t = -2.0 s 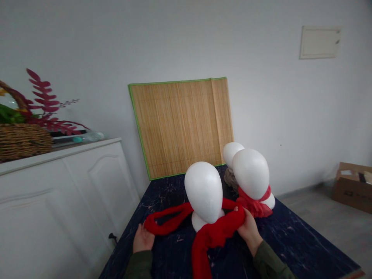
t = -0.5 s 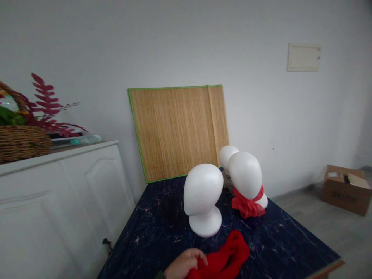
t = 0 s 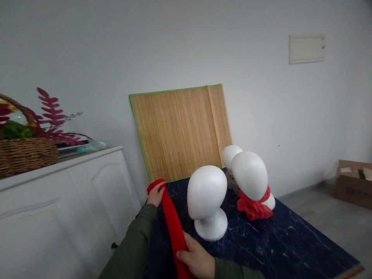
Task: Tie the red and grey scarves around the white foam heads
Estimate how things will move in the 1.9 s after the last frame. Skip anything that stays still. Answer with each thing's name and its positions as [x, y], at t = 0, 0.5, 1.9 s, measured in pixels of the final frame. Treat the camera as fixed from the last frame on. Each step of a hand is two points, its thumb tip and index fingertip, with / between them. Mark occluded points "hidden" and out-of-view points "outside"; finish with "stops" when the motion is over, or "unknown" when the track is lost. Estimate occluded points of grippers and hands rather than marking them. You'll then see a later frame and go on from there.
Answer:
white foam head: [208, 198] [208, 198] [134, 203]
dark red scarf: [174, 226] [172, 215] [173, 224]
left hand: [166, 190]/[166, 184] [179, 219]/[175, 209] [145, 219]/[135, 219]
right hand: [180, 260]/[172, 238] [183, 264]/[176, 258] [188, 262]/[178, 258]

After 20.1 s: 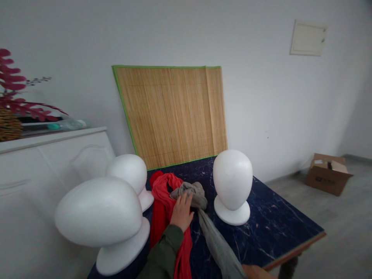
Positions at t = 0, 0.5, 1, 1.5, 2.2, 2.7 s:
grey scarf: [206, 223] [213, 229] [278, 273] [239, 252] [286, 259] [286, 229]
left hand: [190, 212]/[192, 194] [204, 212]/[208, 207] outside [204, 223]/[208, 210] [249, 219]/[246, 229] [248, 238]/[244, 214]

